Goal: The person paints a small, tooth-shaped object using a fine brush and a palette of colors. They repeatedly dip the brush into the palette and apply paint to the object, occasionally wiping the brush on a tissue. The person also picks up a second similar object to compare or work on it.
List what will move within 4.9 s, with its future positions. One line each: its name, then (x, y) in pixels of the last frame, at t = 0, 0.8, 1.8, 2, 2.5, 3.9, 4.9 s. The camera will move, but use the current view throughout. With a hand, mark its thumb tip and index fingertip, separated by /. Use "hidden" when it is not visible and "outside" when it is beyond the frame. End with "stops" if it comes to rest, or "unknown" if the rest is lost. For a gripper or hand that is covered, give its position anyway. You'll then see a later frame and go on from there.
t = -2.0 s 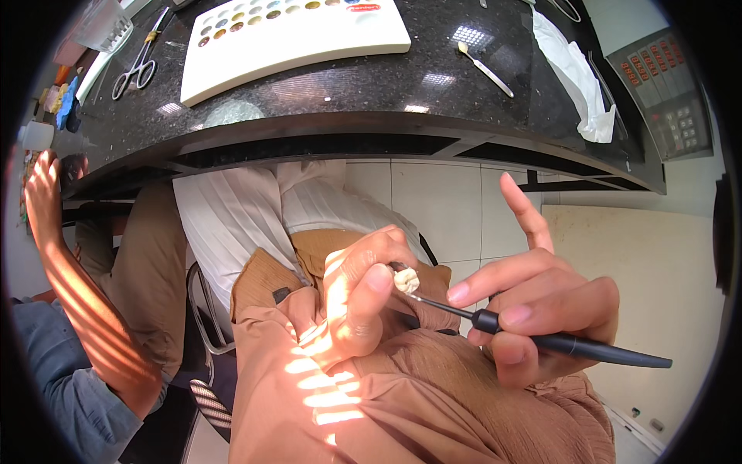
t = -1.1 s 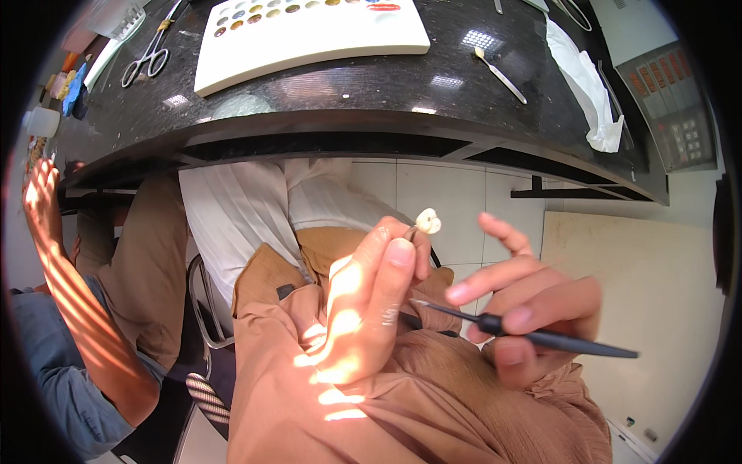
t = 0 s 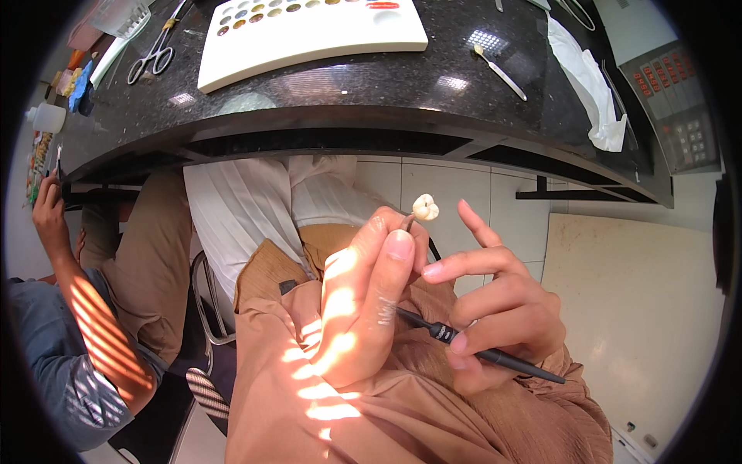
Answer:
black fine-tipped brush: (475, 348) (556, 302) (505, 352) stops
small ivory tooth crown: (425, 208) (419, 270) (404, 300) stops
metal tweezers: (407, 223) (401, 265) (396, 282) stops
left hand: (392, 231)/(413, 265) (399, 274)/(422, 261) (400, 293)/(405, 268) (398, 283)/(403, 266) (393, 266)/(415, 265) stops
right hand: (443, 344)/(469, 339) (549, 312)/(556, 274) (457, 351)/(487, 322) (455, 352)/(486, 329) (458, 354)/(491, 327) (459, 348)/(490, 323) (456, 346)/(489, 322)

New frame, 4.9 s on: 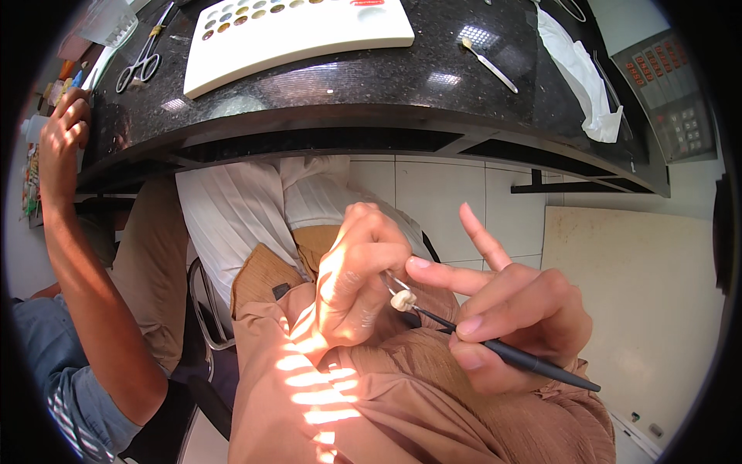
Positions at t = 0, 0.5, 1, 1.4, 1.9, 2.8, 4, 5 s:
black fine-tipped brush: (506, 351) (502, 354) (507, 349) (505, 349) (505, 349) (507, 345) (507, 340) (535, 306)
small ivory tooth crown: (402, 300) (401, 298) (405, 299) (402, 298) (403, 294) (404, 288) (399, 286) (333, 246)
left hand: (390, 270)/(410, 262) (390, 267)/(408, 260) (390, 269)/(412, 262) (391, 272)/(407, 259) (390, 270)/(406, 259) (389, 266)/(407, 255) (385, 273)/(408, 255) (322, 257)/(342, 229)
right hand: (452, 348)/(485, 322) (451, 349)/(483, 327) (447, 350)/(484, 326) (447, 349)/(477, 323) (453, 347)/(480, 323) (456, 341)/(482, 317) (456, 336)/(481, 312) (463, 289)/(491, 278)

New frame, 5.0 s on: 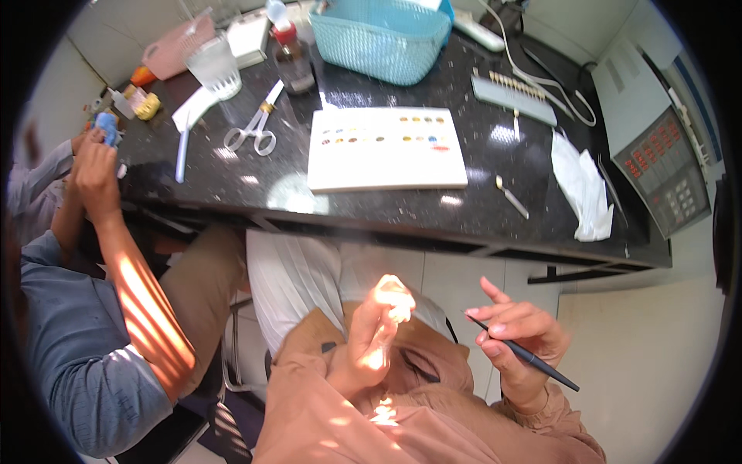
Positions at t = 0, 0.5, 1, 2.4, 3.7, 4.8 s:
black fine-tipped brush: (522, 353) (621, 304) (589, 237) (395, 389) (411, 407) outside
small ivory tooth crown: (400, 313) (295, 301) (329, 277) (285, 301) (357, 264) (332, 403)
metal tweezers: hidden hidden (326, 290) (290, 315) hidden (340, 415)
crumpled white tissue: (582, 189) (582, 189) (586, 185) (353, 343) (387, 358) (410, 434)
left hand: (392, 319)/(407, 304) (306, 306)/(322, 307) (325, 295)/(343, 303) (290, 325)/(312, 324) (358, 313)/(355, 279) (397, 457)/(391, 404)
right hand: (479, 344)/(495, 335) (638, 238)/(630, 207) (598, 197)/(603, 199) (364, 408)/(330, 388) (387, 385)/(363, 387) (440, 452)/(461, 439)

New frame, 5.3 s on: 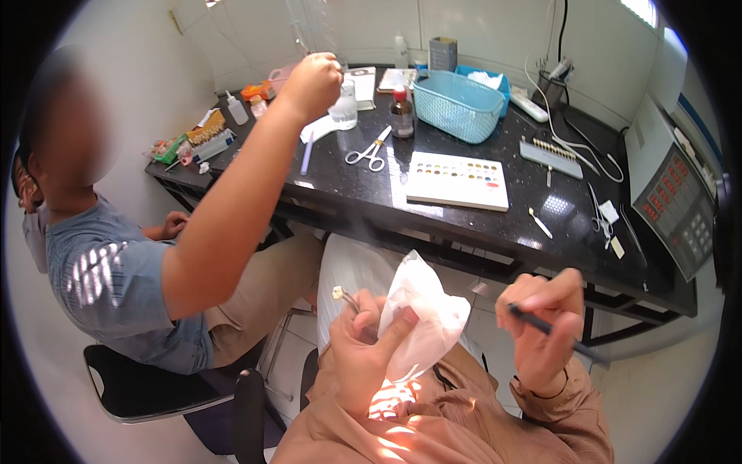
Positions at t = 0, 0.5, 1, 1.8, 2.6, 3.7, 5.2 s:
black fine-tipped brush: (552, 332) (506, 310) (502, 305) (507, 293) (583, 289) (629, 267) (516, 285)
small ivory tooth crown: (337, 292) (335, 291) (336, 281) (367, 266) (443, 272) (438, 233) (449, 275)
metal tweezers: (352, 305) (352, 301) (352, 292) (380, 278) hidden (436, 242) (448, 284)
crumpled white tissue: (420, 313) (413, 315) (409, 313) (428, 297) (533, 314) (589, 213) (589, 213)
left hand: (410, 312)/(370, 333) (407, 311)/(364, 331) (409, 302)/(364, 322) (418, 297)/(405, 292) (484, 315)/(470, 298) (436, 243)/(452, 267) (453, 291)/(461, 278)
right hand: (572, 327)/(530, 296) (471, 318)/(475, 301) (470, 315)/(475, 302) (461, 301)/(482, 288) (580, 247)/(571, 255) (665, 265)/(634, 217) (485, 297)/(503, 268)

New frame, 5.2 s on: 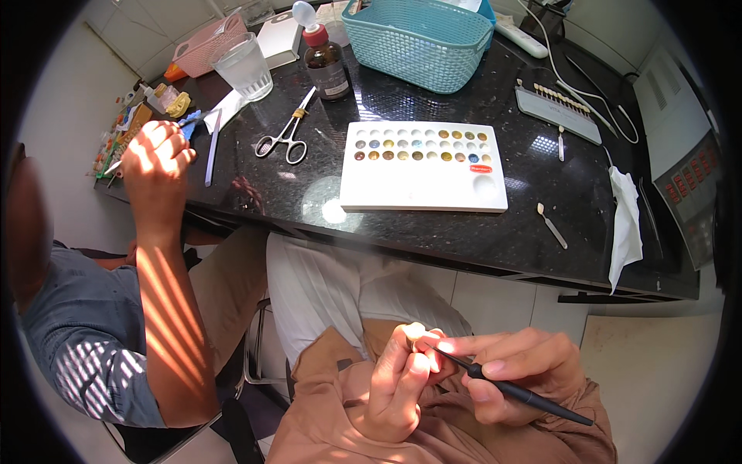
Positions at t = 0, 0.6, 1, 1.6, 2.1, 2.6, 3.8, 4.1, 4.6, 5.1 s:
black fine-tipped brush: (510, 389) (509, 385) (509, 384) (514, 391) (510, 387) (517, 381) (498, 393) (486, 372) (512, 364) (486, 389)
small ivory tooth crown: (415, 332) (418, 328) (418, 330) (419, 333) (414, 330) (418, 332) (387, 366) (366, 350) (387, 357) (391, 367)
metal tweezers: (414, 346) (414, 341) (416, 343) (416, 347) (413, 344) (415, 344) (392, 355) (377, 352) (392, 350) (391, 356)
left hand: (420, 358)/(433, 333) (424, 360)/(437, 346) (425, 357)/(436, 345) (425, 360)/(434, 349) (421, 355)/(433, 347) (421, 354)/(432, 354) (368, 365)/(384, 383) (361, 353)/(379, 375) (375, 355)/(386, 375) (376, 365)/(394, 364)
right hand: (462, 397)/(494, 363) (462, 390)/(492, 355) (466, 383)/(489, 359) (459, 389)/(490, 362) (458, 383)/(485, 359) (470, 377)/(495, 354) (450, 400)/(462, 374) (446, 378)/(457, 345) (467, 377)/(483, 344) (439, 399)/(459, 368)

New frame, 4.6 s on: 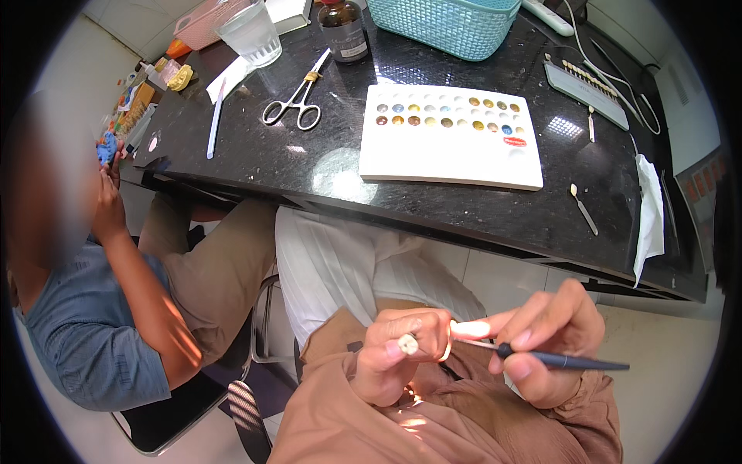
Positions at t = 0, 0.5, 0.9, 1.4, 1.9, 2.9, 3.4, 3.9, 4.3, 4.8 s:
black fine-tipped brush: (545, 358) (515, 384) (516, 387) (517, 385) (517, 385) (518, 384) (519, 379) (509, 333) (508, 331) (512, 318)
small ivory tooth crown: (408, 345) (412, 355) (413, 354) (415, 352) (416, 353) (418, 353) (425, 346) (426, 279) (433, 281) (436, 276)
metal tweezers: (414, 336) (412, 343) (411, 342) (413, 341) (413, 342) (415, 342) (418, 336) (419, 300) (424, 303) (429, 301)
left hand: (396, 343)/(405, 363) (397, 353)/(414, 351) (400, 358)/(410, 345) (404, 355)/(417, 339) (405, 352)/(405, 348) (404, 349)/(414, 342) (411, 344)/(411, 337) (418, 312)/(438, 301) (429, 313)/(446, 309) (429, 307)/(443, 315)
right hand: (497, 371)/(516, 336) (465, 393)/(489, 361) (465, 393)/(483, 362) (467, 386)/(484, 361) (467, 387)/(485, 360) (469, 388)/(487, 359) (475, 380)/(491, 358) (483, 336)/(508, 305) (480, 335)/(505, 305) (477, 324)/(500, 295)

